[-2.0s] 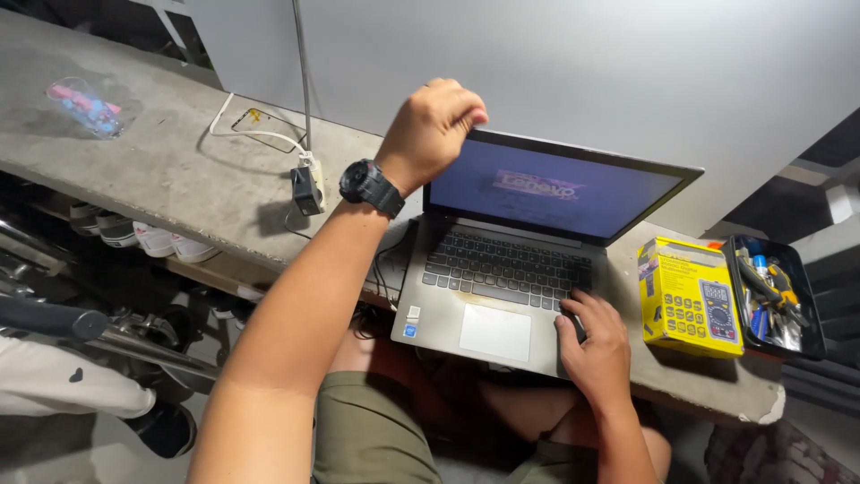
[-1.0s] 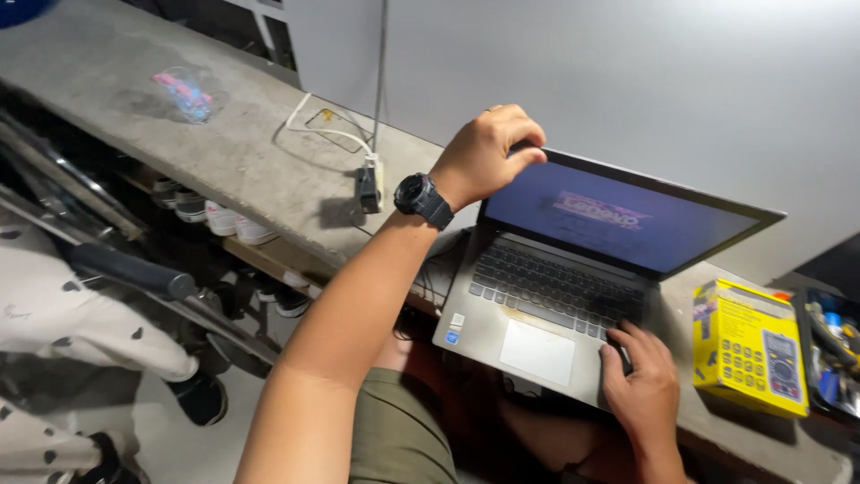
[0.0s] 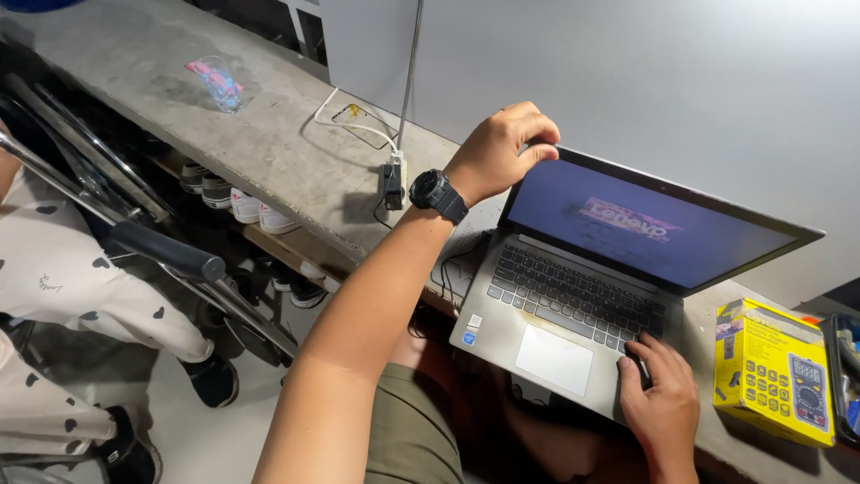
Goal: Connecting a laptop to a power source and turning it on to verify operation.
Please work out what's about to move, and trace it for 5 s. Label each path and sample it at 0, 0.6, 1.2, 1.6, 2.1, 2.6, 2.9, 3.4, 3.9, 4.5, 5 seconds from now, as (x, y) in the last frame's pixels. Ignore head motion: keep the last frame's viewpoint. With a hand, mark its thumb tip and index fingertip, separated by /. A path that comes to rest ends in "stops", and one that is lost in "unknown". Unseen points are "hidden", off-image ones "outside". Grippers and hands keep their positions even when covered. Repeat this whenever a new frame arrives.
left hand: (554, 152)/(553, 146) (551, 135)/(551, 139) (485, 160)/(484, 142) (548, 138)/(540, 141) (534, 131)/(541, 126) (513, 141)/(514, 145) (543, 146)/(534, 147) (492, 137)/(496, 139) (540, 163)/(533, 145) (507, 152)/(514, 146) (530, 175)/(522, 155)

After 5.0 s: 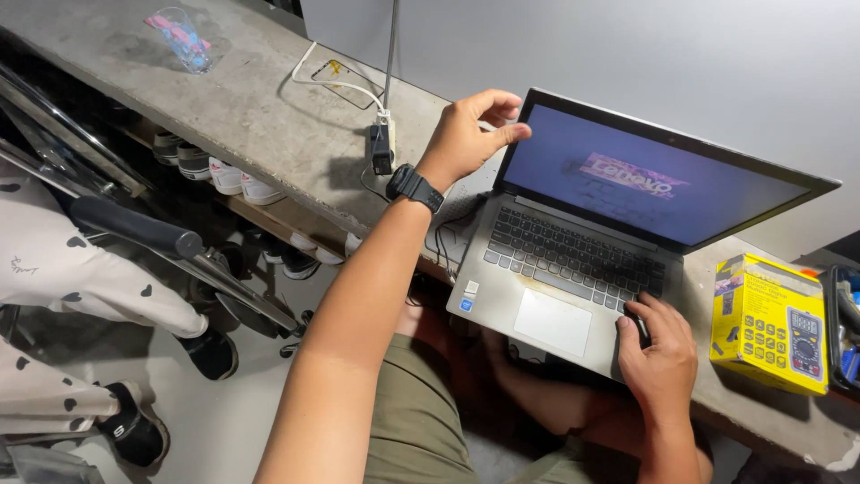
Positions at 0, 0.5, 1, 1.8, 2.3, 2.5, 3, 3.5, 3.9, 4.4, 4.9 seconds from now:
left hand: (530, 131)/(520, 109) (515, 115)/(527, 110) (463, 136)/(477, 110) (511, 120)/(527, 117) (520, 127)/(515, 101) (534, 117)/(528, 117) (516, 122)/(507, 115) (512, 125)/(508, 109) (513, 135)/(514, 136) (446, 136)/(445, 109) (509, 146)/(510, 140)

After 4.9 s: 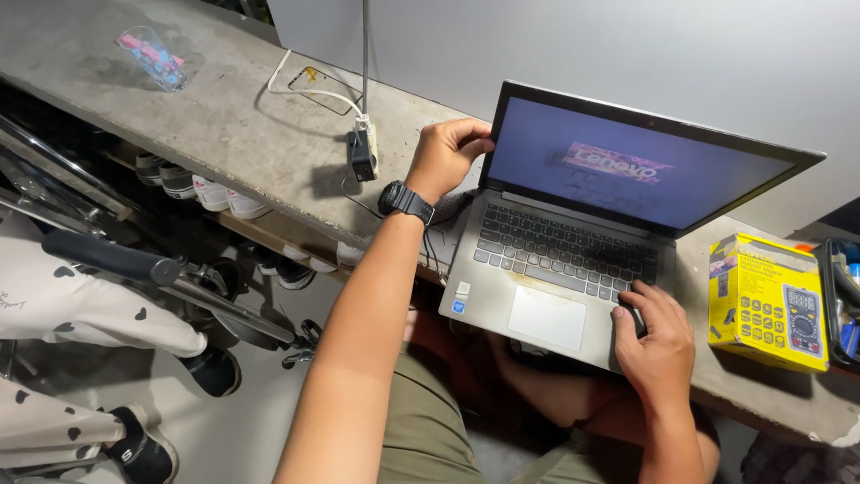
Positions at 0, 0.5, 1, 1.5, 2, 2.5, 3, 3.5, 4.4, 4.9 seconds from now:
left hand: (493, 143)/(493, 138) (472, 135)/(447, 164) (460, 156)/(452, 167) (525, 243)/(527, 268) outside outside outside (492, 269)/(495, 254) (478, 187)/(470, 170) (485, 174)/(483, 171)
right hand: (622, 311)/(622, 297) (621, 305)/(624, 292) (626, 305)/(630, 295) (625, 307)/(630, 294) (630, 308)/(637, 293) (649, 307)/(652, 289) (648, 315)/(648, 290) (671, 167)/(676, 135) (619, 130)/(624, 97) (707, 241)/(735, 223)

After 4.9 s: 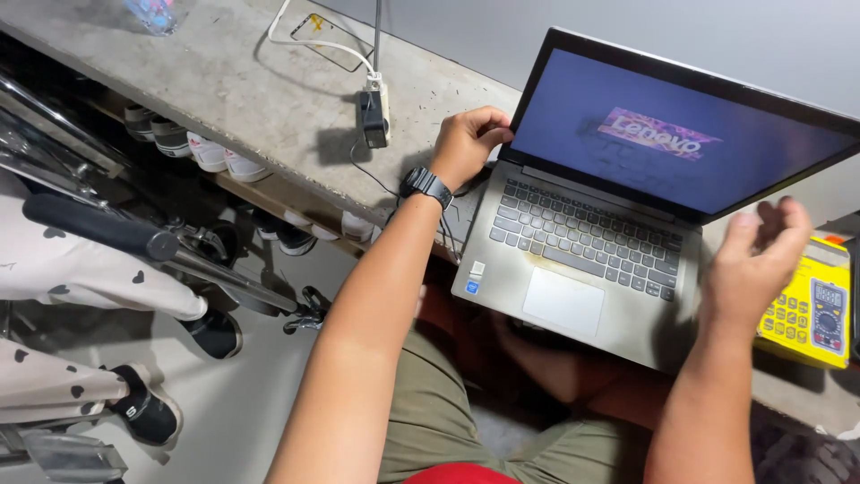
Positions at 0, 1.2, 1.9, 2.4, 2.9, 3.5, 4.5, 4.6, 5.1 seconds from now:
black laptop charging cable: (446, 231) (446, 231) (447, 225) (453, 225) (454, 228) (434, 259) stops
left hand: (512, 135)/(510, 131) (494, 107)/(473, 139) (478, 145)/(491, 157) (486, 145)/(481, 165) (482, 147)/(472, 160) (530, 199)/(526, 177) (504, 250)/(492, 214) (495, 256)/(480, 216) (427, 257)/(432, 248)
right hand: (749, 217)/(783, 198) (689, 237)/(702, 223) (684, 239)/(685, 228) (682, 239)/(679, 232) (680, 236)/(678, 228) (678, 236)/(673, 230) (677, 238)/(667, 239) stops

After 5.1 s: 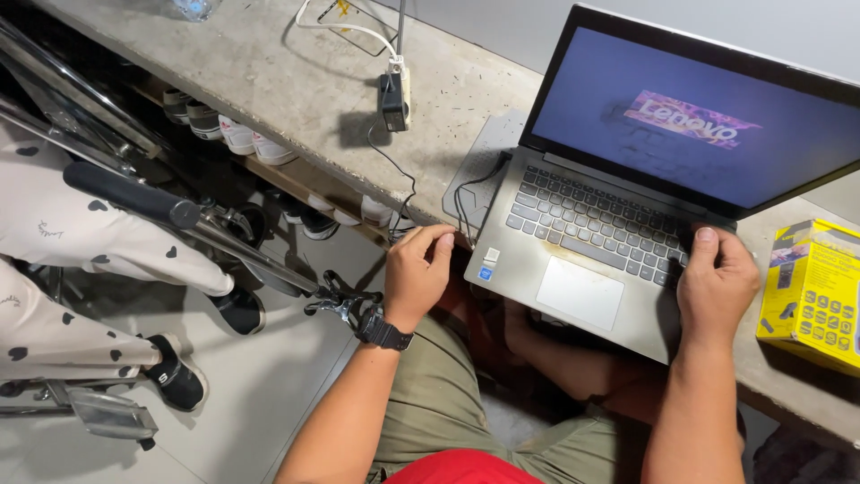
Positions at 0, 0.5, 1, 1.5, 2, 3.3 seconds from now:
black laptop charging cable: (460, 215) (460, 221) (413, 199) (389, 198) (410, 216) (410, 216)
left hand: (446, 238)/(452, 230) (467, 285)/(472, 245) (399, 215)/(408, 200) (401, 230)/(411, 212) (493, 206)/(495, 222) (541, 218)/(541, 221)
right hand: (708, 232)/(697, 231) (706, 232)/(694, 229) (709, 230)/(694, 227) (709, 228)/(694, 226) (703, 228)/(693, 231) outside

